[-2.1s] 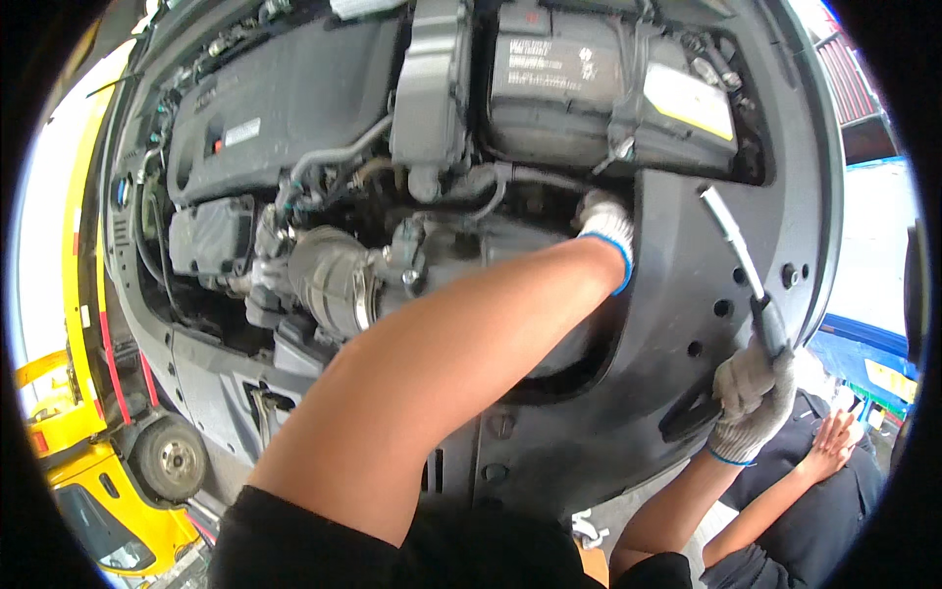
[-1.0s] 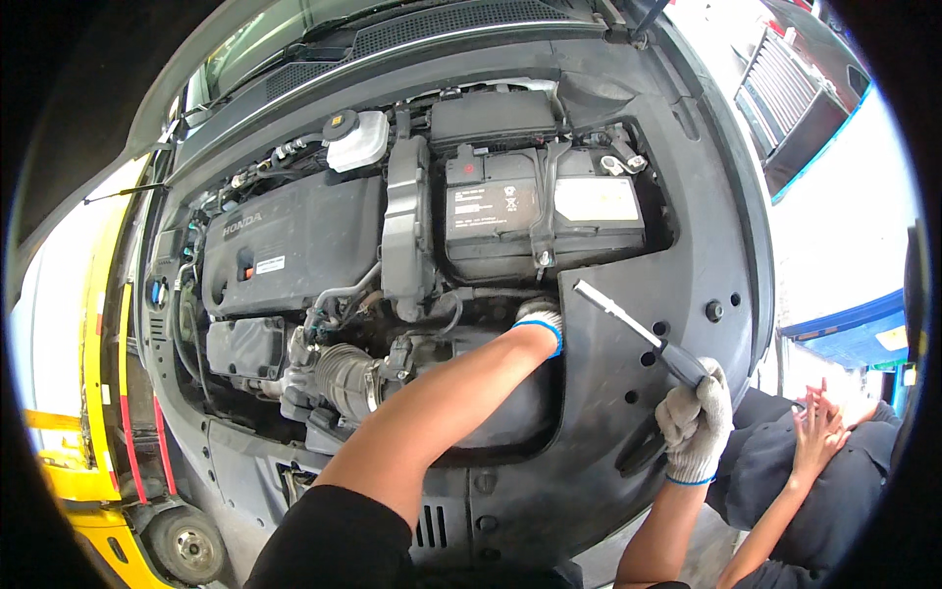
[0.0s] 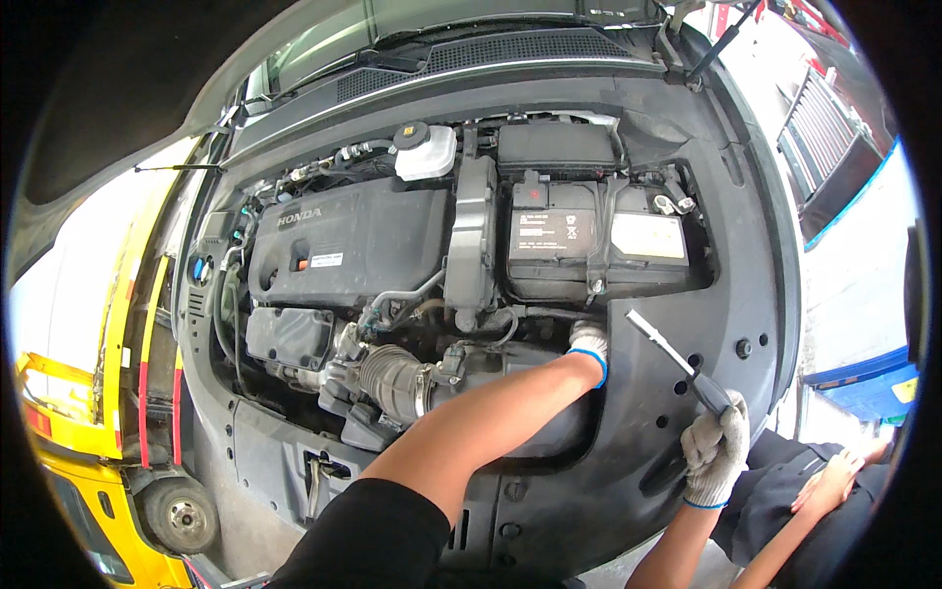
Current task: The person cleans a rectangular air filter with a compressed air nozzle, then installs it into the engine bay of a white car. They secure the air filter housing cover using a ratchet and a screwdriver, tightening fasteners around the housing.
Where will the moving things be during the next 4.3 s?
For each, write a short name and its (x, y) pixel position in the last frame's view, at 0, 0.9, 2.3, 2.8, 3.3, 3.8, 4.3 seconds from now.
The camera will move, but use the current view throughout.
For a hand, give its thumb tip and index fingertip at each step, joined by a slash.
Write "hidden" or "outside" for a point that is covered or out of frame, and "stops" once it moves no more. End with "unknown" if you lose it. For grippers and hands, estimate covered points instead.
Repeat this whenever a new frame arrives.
left hand: (602, 341)/(594, 340) (601, 342)/(592, 341) (592, 341)/(585, 336) (614, 347)/(605, 343) (621, 354)/(609, 348) (613, 343)/(606, 335) (610, 324)/(604, 309)

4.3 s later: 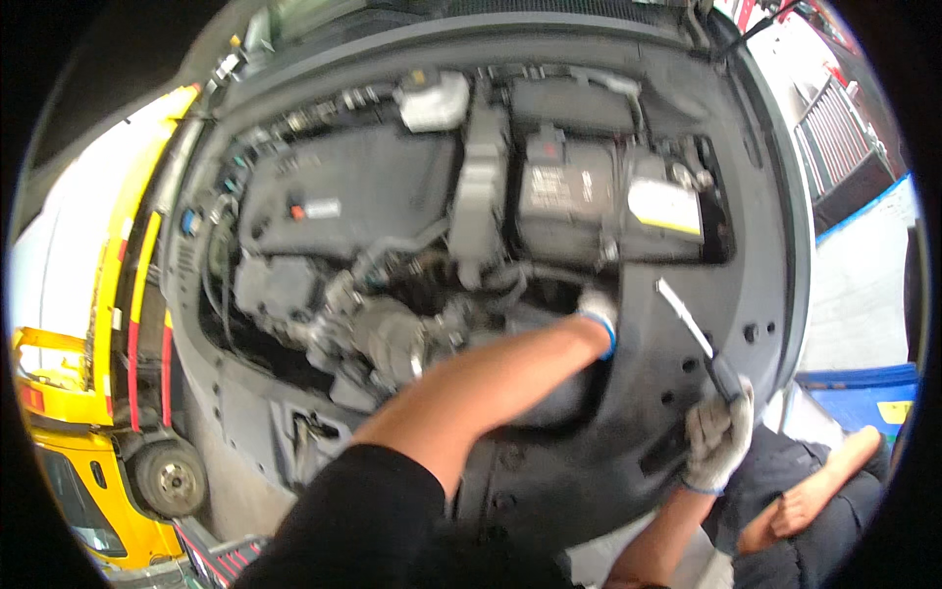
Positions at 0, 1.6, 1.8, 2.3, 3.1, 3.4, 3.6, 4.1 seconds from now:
ratchet with black-grip socket extension: (721, 374) (612, 429) (611, 431) (603, 432) (630, 440) (650, 440) (646, 440) (638, 435)
left hand: (622, 298)/(617, 283) (471, 460)/(480, 442) (457, 472)/(465, 453) (463, 481)/(469, 457) (614, 474)/(611, 429) (641, 456)/(639, 422) (642, 457)/(641, 419) (644, 457)/(640, 413)
right hand: (745, 398)/(734, 386) (630, 451)/(625, 418) (620, 447)/(619, 419) (608, 445)/(610, 423) (619, 455)/(633, 426) (626, 460)/(651, 438) (651, 440)/(653, 417) (627, 442)/(637, 408)

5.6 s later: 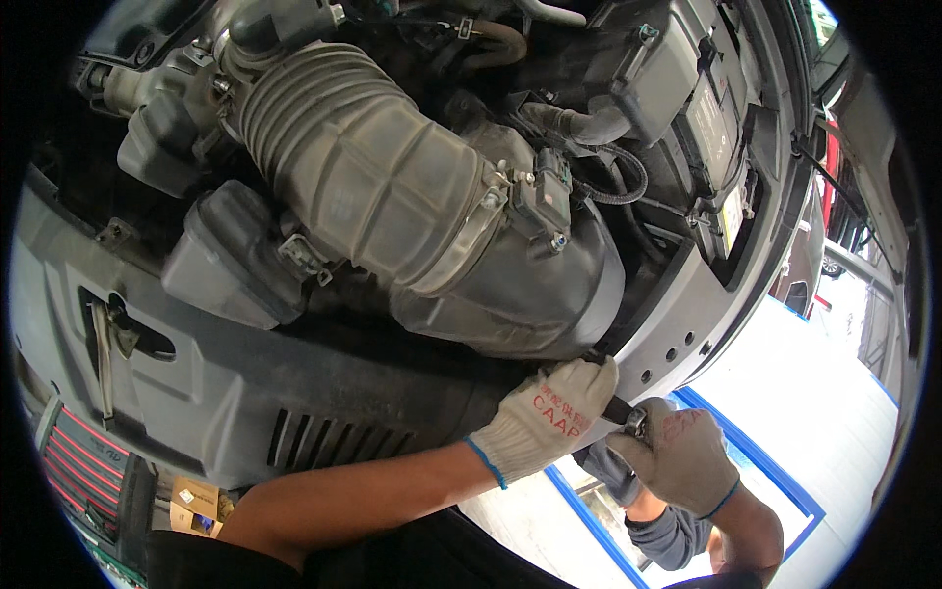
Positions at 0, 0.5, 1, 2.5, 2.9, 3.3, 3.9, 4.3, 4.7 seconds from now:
right hand: (627, 440)/(648, 413) (623, 424)/(645, 397) (625, 414)/(648, 387) (639, 424)/(649, 386) (621, 422)/(638, 386) (626, 442)/(640, 403) (625, 441)/(637, 405) (616, 440)/(643, 408) (626, 414)/(639, 368)

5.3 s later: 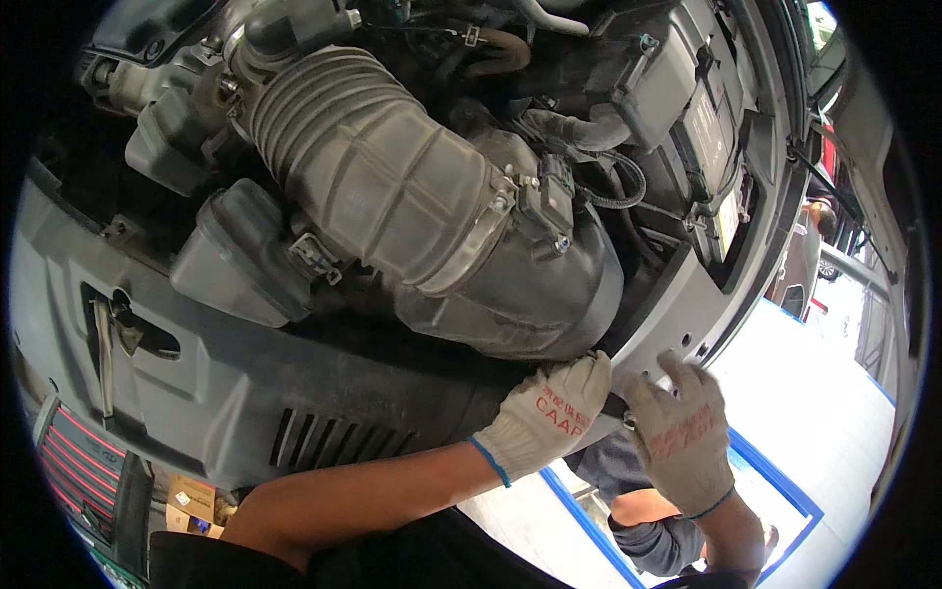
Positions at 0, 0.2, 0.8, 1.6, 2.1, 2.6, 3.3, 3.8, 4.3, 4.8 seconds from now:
ratchet with black-grip socket extension: (615, 408) (613, 410) (610, 405) (714, 436) (749, 324) (724, 299) (701, 221) (649, 262) (709, 292) (717, 183)
left hand: (581, 398)/(597, 354) (582, 394)/(598, 354) (580, 393)/(594, 354) (535, 462)/(565, 421) (342, 389)/(364, 360) (333, 378)/(369, 357) (354, 381)/(378, 357) (508, 365)/(551, 343) (639, 275)/(630, 217) (630, 261)/(613, 229)
right hand: (614, 419)/(638, 383) (617, 441)/(636, 404) (619, 417)/(628, 377) (715, 467)/(739, 432) (675, 304)/(695, 291) (655, 281)/(665, 267) (655, 285)/(660, 285) (656, 277)/(670, 259) (659, 265)/(661, 248) (672, 258)/(679, 253)

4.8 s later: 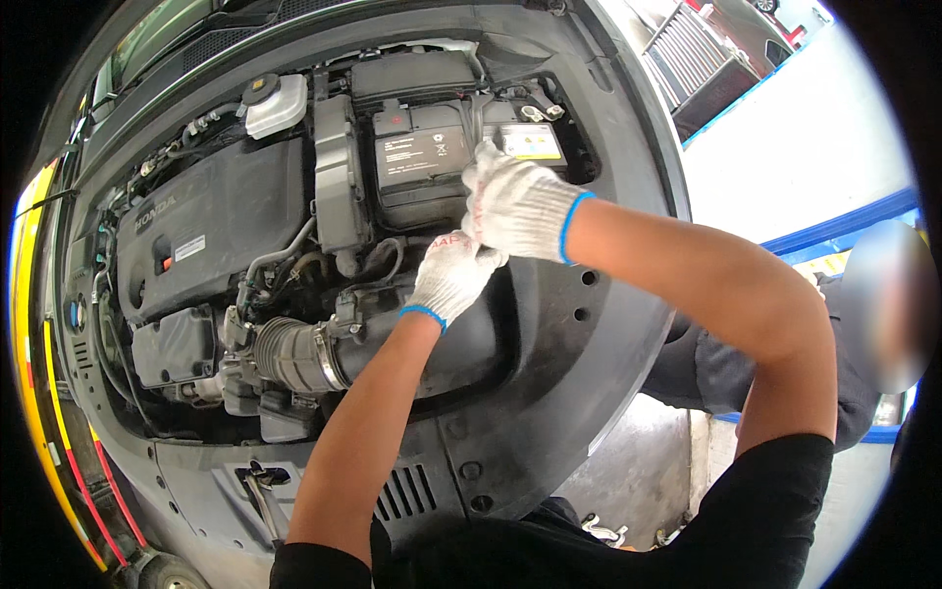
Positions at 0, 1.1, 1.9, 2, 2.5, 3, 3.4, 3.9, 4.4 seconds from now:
ratchet with black-grip socket extension: (480, 147) (543, 256) (404, 383) (406, 376) (394, 386) (286, 323) (332, 285) (338, 260) (325, 263)
left hand: (504, 255)/(484, 248) (551, 282)/(506, 224) (422, 388)/(391, 364) (423, 389)/(394, 362) (418, 385)/(387, 354) (401, 447)/(337, 413) (419, 461)/(397, 444) (389, 501)/(367, 490) (389, 509)/(361, 501)
right hand: (500, 230)/(503, 220) (564, 296)/(584, 249) (417, 404)/(409, 366) (424, 398)/(416, 361) (406, 405)/(380, 369) (318, 351)/(299, 285) (341, 285)/(355, 245) (352, 259)/(350, 224) (313, 253)/(337, 222)

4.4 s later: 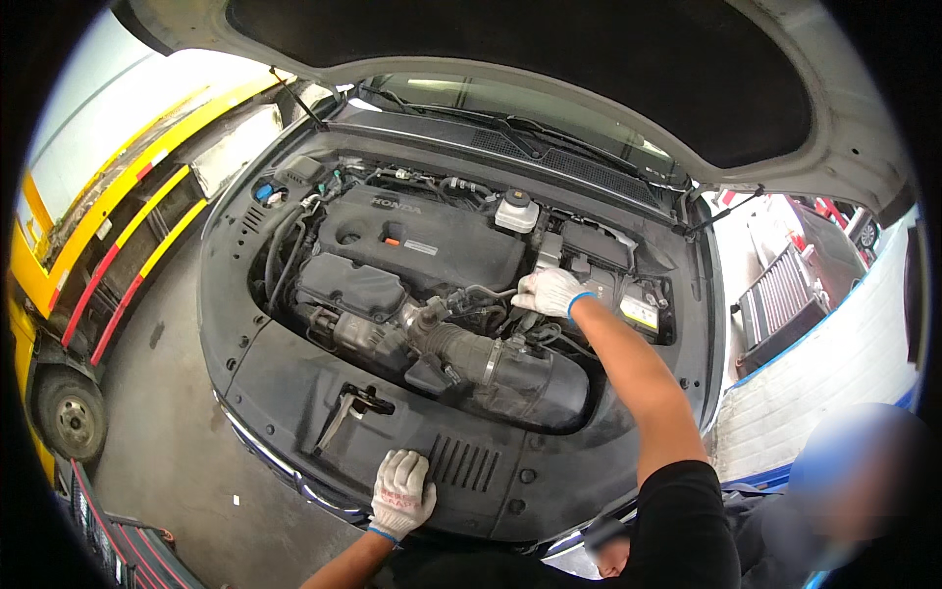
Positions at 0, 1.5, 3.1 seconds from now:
ratchet with black-grip socket extension: (512, 308) (471, 473) (471, 473)
left hand: (429, 486)/(423, 460) (321, 458)/(328, 479) (279, 387)/(282, 381)
right hand: (511, 298)/(527, 293) outside/(371, 571) outside

